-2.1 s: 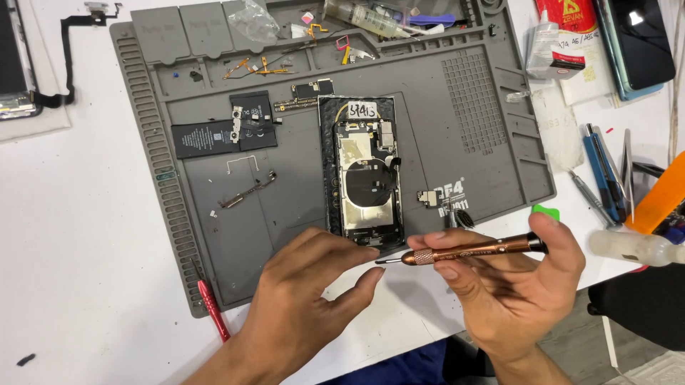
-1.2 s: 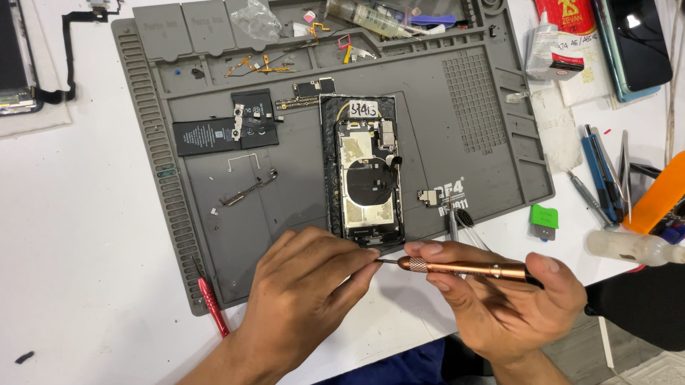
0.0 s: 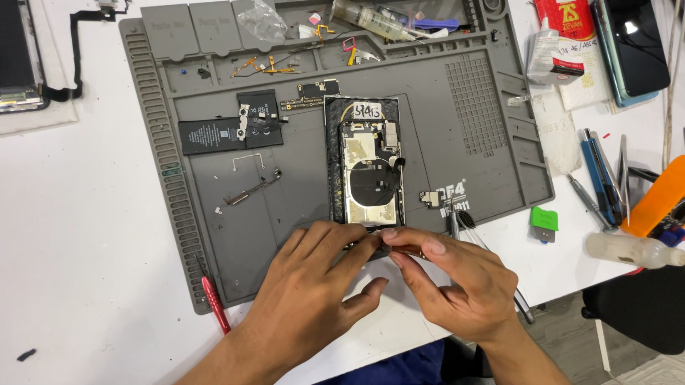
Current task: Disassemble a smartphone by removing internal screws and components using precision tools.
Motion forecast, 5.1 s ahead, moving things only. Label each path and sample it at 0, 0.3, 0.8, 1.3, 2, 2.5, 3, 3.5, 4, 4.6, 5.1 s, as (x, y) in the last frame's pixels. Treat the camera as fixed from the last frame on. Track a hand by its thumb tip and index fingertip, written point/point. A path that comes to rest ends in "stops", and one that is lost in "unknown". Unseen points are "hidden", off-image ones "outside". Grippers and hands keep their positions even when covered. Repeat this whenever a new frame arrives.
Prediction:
copper precision screwdriver: (407, 250) (404, 250) (385, 248) (389, 270) (375, 250) (380, 249) (395, 247) (533, 215) (516, 221) hidden hidden
small metal bracket: (429, 198) (429, 198) (429, 198) (429, 198) (429, 198) (429, 198) (429, 198) (429, 198) (429, 198) (433, 201) (390, 225)
left hand: (380, 277)/(372, 243) (378, 276)/(371, 242) (335, 248)/(362, 226) (341, 249)/(362, 227) (337, 246)/(360, 225) (336, 250)/(363, 223) (336, 243)/(362, 222) (346, 245)/(366, 226) (360, 250)/(371, 225) stops
right hand: (397, 254)/(426, 242) (395, 253)/(421, 238) (403, 259)/(394, 258) (413, 266)/(390, 278) (387, 267)/(390, 252) (391, 267)/(399, 254) (397, 245)/(414, 243) (527, 233)/(528, 200) (516, 235)/(521, 217) (440, 207)/(439, 195) (413, 224)/(396, 222)

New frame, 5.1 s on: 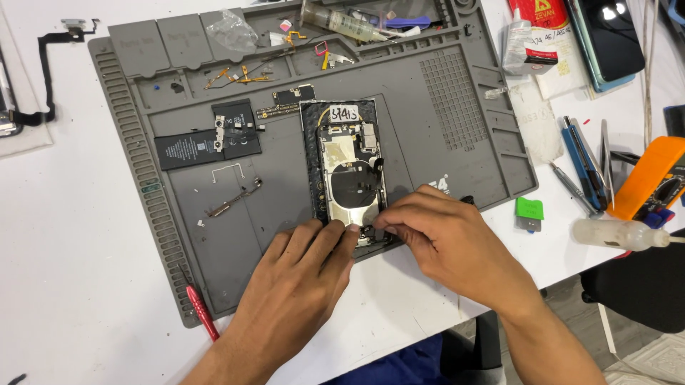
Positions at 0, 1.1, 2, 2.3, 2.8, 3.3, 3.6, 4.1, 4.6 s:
right hand: (395, 225)/(378, 225) (391, 225)/(370, 226) (381, 232)/(365, 224) (376, 240)/(366, 227) (396, 232)/(369, 222) (378, 242)/(374, 226) (379, 239)/(371, 228) (378, 244)/(376, 233) (387, 246)/(380, 240)

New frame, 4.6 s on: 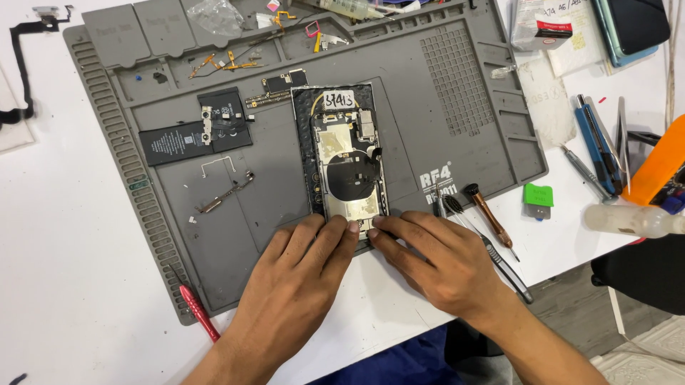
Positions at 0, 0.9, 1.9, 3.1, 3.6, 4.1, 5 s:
red precision screwdriver: (196, 309) (196, 309) (196, 309) (183, 321) (184, 321) (172, 313) (173, 341)
left hand: (333, 251)/(351, 224) (329, 250)/(352, 227) (334, 251)/(354, 229) (332, 251)/(364, 222) (359, 255)/(370, 225) (328, 263)/(326, 225) (330, 283)/(328, 251)
right hand: (385, 241)/(378, 234) (388, 239)/(375, 233) (375, 246)/(378, 230) (452, 255)/(461, 241) (437, 259)/(444, 245) (424, 275)/(431, 270) (436, 271)/(457, 260)

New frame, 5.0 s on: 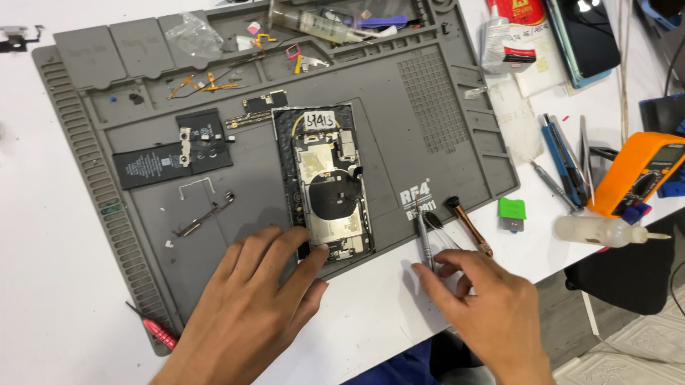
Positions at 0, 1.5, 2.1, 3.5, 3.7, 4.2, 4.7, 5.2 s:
silver precision screwdriver: (426, 246) (409, 278) (483, 102) (416, 218) (417, 217) (423, 233) (418, 243) (418, 243)
left hand: (318, 286)/(317, 254) (358, 311)/(345, 305) (352, 284)/(338, 279) (343, 261)/(335, 272) (349, 265)/(335, 267) (335, 257)/(333, 269) stops
right hand: (420, 271)/(440, 260) (396, 298)/(461, 231) (466, 111)/(514, 53) (405, 238)/(462, 147) (404, 237)/(459, 147) (405, 250)/(484, 174) (399, 261)/(476, 196) (400, 259)/(479, 197)

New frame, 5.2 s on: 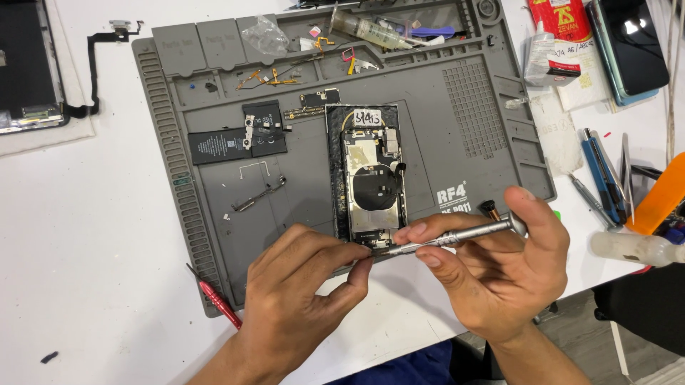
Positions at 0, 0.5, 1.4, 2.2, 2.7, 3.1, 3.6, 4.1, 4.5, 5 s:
silver precision screwdriver: (447, 238) (448, 241) (412, 236) (383, 227) (365, 232) hidden hidden hidden hidden hidden
left hand: (363, 247)/(361, 257) (362, 248)/(361, 255) (328, 261)/(359, 235) (329, 260)/(360, 233) (337, 271)/(358, 255) (352, 288)/(365, 251) (347, 286)/(361, 258) (345, 286)/(359, 253) (337, 281)/(353, 265) (340, 281)/(349, 273)
right hand: (428, 254)/(512, 197) (422, 256)/(510, 204) (387, 240)/(439, 206) (368, 234)/(400, 203) (368, 244)/(372, 218) (376, 241)/(368, 226) (371, 250)/(362, 241) (370, 250)/(357, 236) (358, 244)/(368, 238) (374, 248)/(363, 246)

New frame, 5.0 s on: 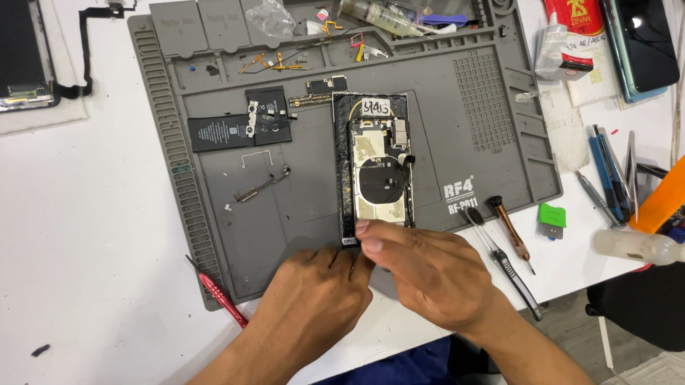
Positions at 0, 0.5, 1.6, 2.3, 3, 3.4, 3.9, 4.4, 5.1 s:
silver precision screwdriver: hidden (512, 214) (462, 233) (467, 266) stops
left hand: (345, 275)/(354, 267) (347, 269)/(372, 230) (365, 256)/(376, 232) (361, 253)/(378, 232) (378, 263)/(385, 237) (355, 263)/(385, 235) stops
right hand: (384, 242)/(374, 240) (485, 224)/(617, 178) (448, 246)/(461, 221) (400, 255)/(406, 230) (395, 215)/(391, 222) (387, 219)/(393, 222) (388, 220)/(390, 221) (393, 223)/(394, 224) (396, 221)/(394, 226)

